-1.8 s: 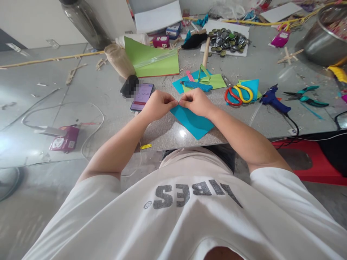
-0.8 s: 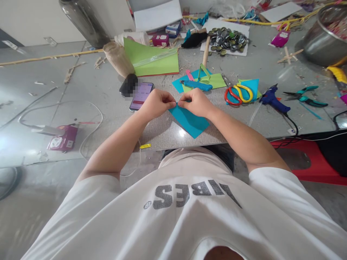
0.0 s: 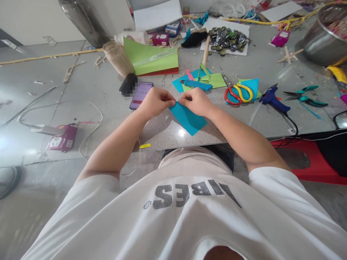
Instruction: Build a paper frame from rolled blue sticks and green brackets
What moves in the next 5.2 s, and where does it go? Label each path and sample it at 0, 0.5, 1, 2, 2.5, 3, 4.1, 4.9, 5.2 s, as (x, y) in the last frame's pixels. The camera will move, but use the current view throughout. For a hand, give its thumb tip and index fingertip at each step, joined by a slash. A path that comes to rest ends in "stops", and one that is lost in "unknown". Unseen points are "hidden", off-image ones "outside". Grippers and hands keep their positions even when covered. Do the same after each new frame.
blue paper sheet rolled into a stick: (188, 118) (187, 118) (185, 119) (179, 109) (178, 106) (174, 105) (170, 103) stops
left hand: (173, 105)/(171, 104) (171, 107)/(171, 104) (173, 105)/(171, 105) (169, 93)/(163, 85) (173, 91)/(166, 95) (169, 86)/(162, 93) (171, 86)/(164, 93) (172, 91)/(164, 87) unknown
right hand: (175, 101)/(183, 106) (176, 101)/(183, 106) (176, 104)/(181, 105) (177, 99)/(179, 102) (175, 99)/(178, 99) (174, 95)/(179, 100) (175, 96)/(177, 102) (172, 96)/(176, 105) (173, 97)/(179, 106)

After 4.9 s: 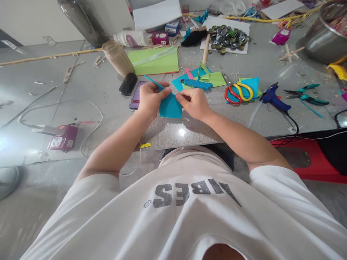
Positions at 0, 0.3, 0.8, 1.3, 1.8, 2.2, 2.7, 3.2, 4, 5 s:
blue paper sheet rolled into a stick: (170, 103) (169, 102) (170, 102) (169, 102) (170, 101) (170, 98) (168, 92) (166, 89) (164, 86) (189, 86)
right hand: (172, 95)/(176, 104) (173, 97)/(178, 105) (173, 95)/(177, 103) (173, 97)/(179, 105) (174, 97)/(182, 105) (172, 93)/(178, 102) (172, 96)/(179, 105) (171, 95)/(176, 104) (173, 95)/(175, 104) (175, 75)/(191, 88)

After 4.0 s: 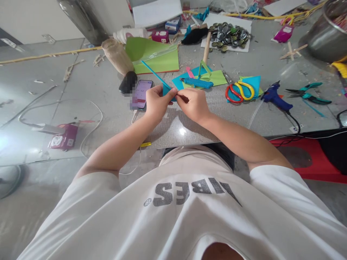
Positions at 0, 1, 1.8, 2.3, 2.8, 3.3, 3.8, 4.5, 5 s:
blue paper sheet rolled into a stick: (164, 84) (189, 84) (191, 85) (192, 83) (194, 82) (188, 80) (189, 85) (214, 68) (205, 84)
green triangular paper bracket: hidden (191, 98) (191, 98) (191, 98) (191, 98) (191, 98) (191, 98) (192, 95) (199, 96)
left hand: (175, 90)/(170, 93) (180, 97)/(182, 105) (180, 99)/(180, 106) (184, 96)/(184, 104) (185, 98)/(179, 105) (178, 97)/(175, 104) (192, 91)/(183, 105) (184, 103)/(186, 94) (190, 106)/(189, 97)
right hand: (173, 94)/(175, 103) (175, 74)/(191, 87) (176, 71)/(193, 86) (181, 67)/(194, 81) (188, 60)/(201, 81) (241, 23)/(230, 55) (174, 99)/(186, 96) (203, 73)/(210, 76) (196, 91)/(198, 87)

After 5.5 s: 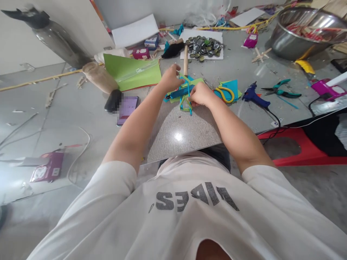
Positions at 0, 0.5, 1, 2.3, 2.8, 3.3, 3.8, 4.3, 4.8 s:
blue utility knife: (179, 92) (179, 92) (174, 96) (154, 93) (154, 93) (154, 93) (154, 93) (154, 93) hidden
left hand: (190, 79)/(182, 73) (180, 100)/(177, 91) (170, 100)/(168, 94) (183, 96)/(181, 92) (183, 95)/(181, 90) (187, 98)/(183, 90) (187, 103)/(176, 91) (190, 82)/(174, 82) (183, 98)/(182, 91)

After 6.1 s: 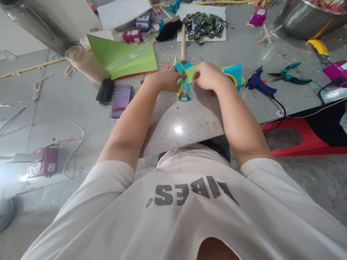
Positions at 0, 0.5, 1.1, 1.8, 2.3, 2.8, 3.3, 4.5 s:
left hand: (189, 101)/(187, 76) (185, 94)/(187, 76) (188, 93)/(188, 76) (193, 98)/(188, 75) (200, 96)/(186, 74) (197, 98)/(189, 74) (190, 101)/(190, 75) (185, 99)/(185, 72)
right hand: (192, 87)/(192, 86) (192, 101)/(195, 97) (191, 102)/(196, 97) (188, 100)/(192, 96) (190, 95)/(193, 95) (189, 87)/(188, 89) (191, 84)/(188, 85) (181, 89)/(185, 84)

